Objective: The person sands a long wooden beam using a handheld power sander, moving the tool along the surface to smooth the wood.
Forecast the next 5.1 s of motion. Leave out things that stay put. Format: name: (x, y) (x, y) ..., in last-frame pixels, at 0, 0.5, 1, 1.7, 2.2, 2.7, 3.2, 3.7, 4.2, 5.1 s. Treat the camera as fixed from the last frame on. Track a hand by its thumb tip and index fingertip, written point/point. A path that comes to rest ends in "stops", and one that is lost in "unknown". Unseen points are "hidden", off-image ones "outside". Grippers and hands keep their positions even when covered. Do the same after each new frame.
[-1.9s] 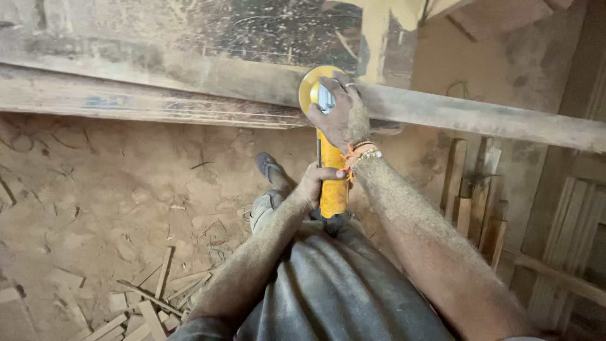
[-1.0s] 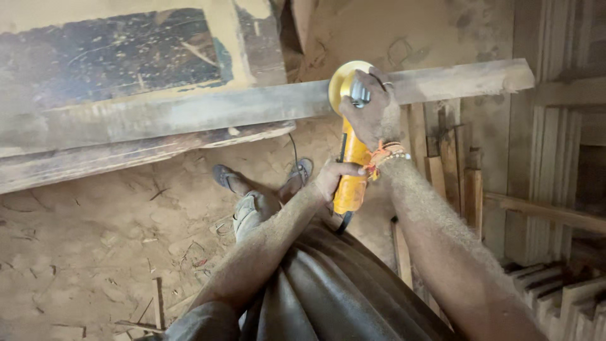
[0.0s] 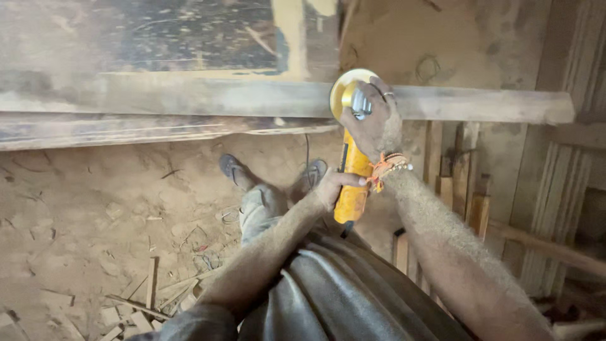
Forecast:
yellow handheld power sander: (356, 145) (258, 141) (292, 153) (395, 158) (441, 159) (462, 160) (463, 156) (304, 156) (262, 151) (443, 159)
left hand: (361, 183)/(368, 179) (276, 177)/(288, 162) (305, 188)/(320, 175) (399, 193)/(411, 186) (441, 196)/(448, 196) (463, 198)/(469, 198) (466, 192)/(470, 190) (317, 191)/(328, 178) (277, 185)/(295, 175) (442, 196)/(452, 195)
right hand: (349, 110)/(361, 83) (234, 111)/(264, 75) (265, 126)/(304, 91) (386, 130)/(412, 100) (441, 134)/(466, 108) (463, 133)/(493, 111) (472, 126)/(497, 106) (285, 135)/(307, 96) (232, 130)/(267, 88) (442, 135)/(462, 107)

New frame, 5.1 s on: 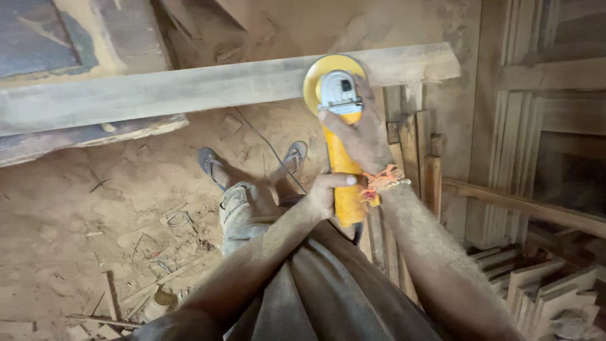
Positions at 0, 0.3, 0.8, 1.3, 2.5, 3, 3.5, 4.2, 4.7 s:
yellow handheld power sander: (341, 140) (391, 132) (384, 121) (209, 139) (179, 127) (72, 155) outside (21, 156) (94, 149)
left hand: (351, 180)/(365, 175) (395, 172)/(406, 172) (394, 160)/(400, 154) (234, 172)/(250, 160) (201, 160)/(217, 149) (103, 187)/(124, 165) outside/(18, 190) (69, 189)/(91, 175) (127, 183)/(145, 170)
right hand: (324, 115)/(344, 78) (385, 103)/(413, 72) (384, 85)/(405, 55) (169, 115)/(200, 64) (148, 88)/(152, 53) (18, 115)/(14, 77) outside outside (40, 109)/(35, 66)

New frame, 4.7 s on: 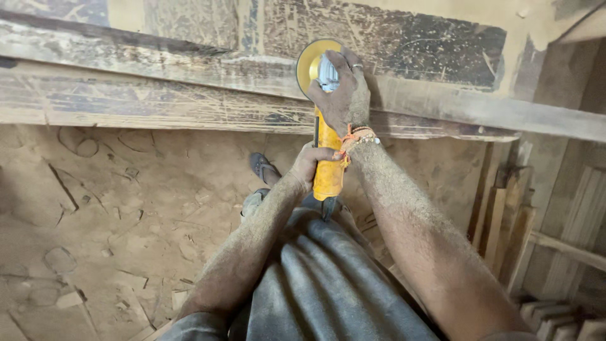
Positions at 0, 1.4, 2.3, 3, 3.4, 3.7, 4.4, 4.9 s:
yellow handheld power sander: (328, 122) (403, 130) (434, 122) (285, 123) (239, 119) (285, 125) (361, 128) (394, 131)
left hand: (337, 155)/(344, 149) (407, 162)/(409, 162) (439, 152)/(438, 155) (301, 152)/(310, 143) (260, 146)/(277, 137) (303, 154)/(314, 144) (372, 156)/(381, 150) (400, 160)/(410, 153)
right hand: (316, 83)/(330, 52) (408, 94)/(425, 71) (446, 95)/(464, 81) (263, 96)/(282, 64) (205, 93)/(230, 51) (258, 100)/(283, 61) (346, 98)/(373, 67) (384, 101)/(413, 74)

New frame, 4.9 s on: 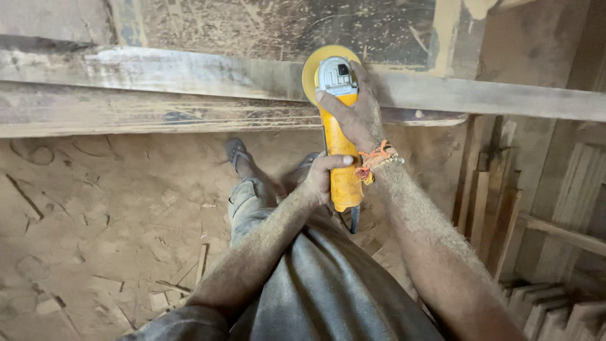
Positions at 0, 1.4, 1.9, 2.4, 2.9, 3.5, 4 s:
yellow handheld power sander: (339, 128) (363, 146) (241, 147) (198, 151) (269, 150) (332, 154) (378, 149)
left hand: (348, 159)/(361, 150) (375, 183)/(380, 176) (263, 180)/(276, 165) (224, 180)/(241, 165) (287, 184)/(300, 170) (344, 186)/(354, 182) (387, 181)/(392, 178)
right hand: (320, 96)/(355, 62) (354, 119)/(380, 91) (208, 129)/(241, 84) (155, 135)/(185, 82) (239, 129)/(270, 85) (315, 127)/(349, 95) (370, 118)/(403, 89)

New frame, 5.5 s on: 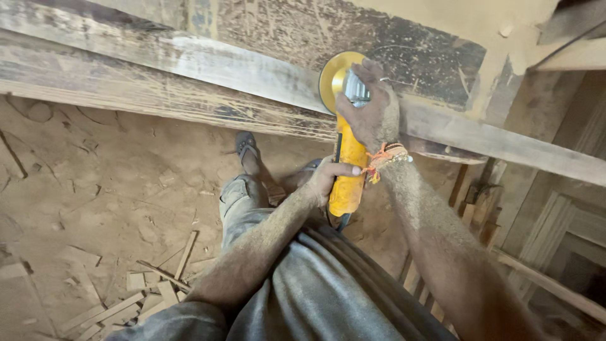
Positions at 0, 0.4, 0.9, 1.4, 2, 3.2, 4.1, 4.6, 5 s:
yellow handheld power sander: (351, 135) (313, 121) (281, 114) (335, 132) (383, 152) (427, 167) (321, 139) (310, 136) (353, 155)
left hand: (357, 172)/(366, 168) (323, 158)/(335, 150) (291, 148)/(302, 146) (339, 165)/(348, 161) (385, 185)/(390, 183) (425, 196)/(426, 195) (328, 172)/(338, 165) (315, 171)/(325, 165) (353, 191)/(363, 184)
right hand: (342, 98)/(355, 70) (297, 86)/(310, 55) (257, 74)/(270, 42) (321, 94)/(336, 65) (384, 116)/(400, 91) (436, 130)/(452, 111) (306, 100)/(315, 72) (294, 98)/(306, 71) (351, 119)/(364, 96)

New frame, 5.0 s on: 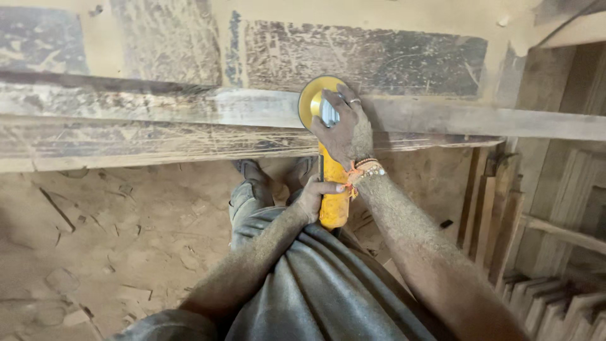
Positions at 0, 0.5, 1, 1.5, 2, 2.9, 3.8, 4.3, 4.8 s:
yellow handheld power sander: (330, 152) (381, 156) (419, 148) (378, 133) (167, 161) (127, 210) (249, 147) (165, 157) (170, 156)
long wooden beam: (282, 109) (282, 109) (282, 109) (282, 109) (254, 96) (238, 100) (128, 129) stops
left hand: (340, 188)/(350, 179) (385, 188)/(391, 182) (420, 176)/(421, 175) (381, 182)/(381, 167) (231, 209)/(228, 181) (201, 235)/(189, 197) (278, 185)/(283, 163) (202, 193)/(212, 172) (201, 194)/(216, 170)
right hand: (317, 119)/(326, 93) (379, 118)/(391, 95) (424, 108)/(436, 87) (447, 119)/(462, 109) (271, 135)/(276, 87) (358, 130)/(351, 100) (217, 133)/(219, 86) (116, 147)/(110, 104) (121, 146)/(158, 95)

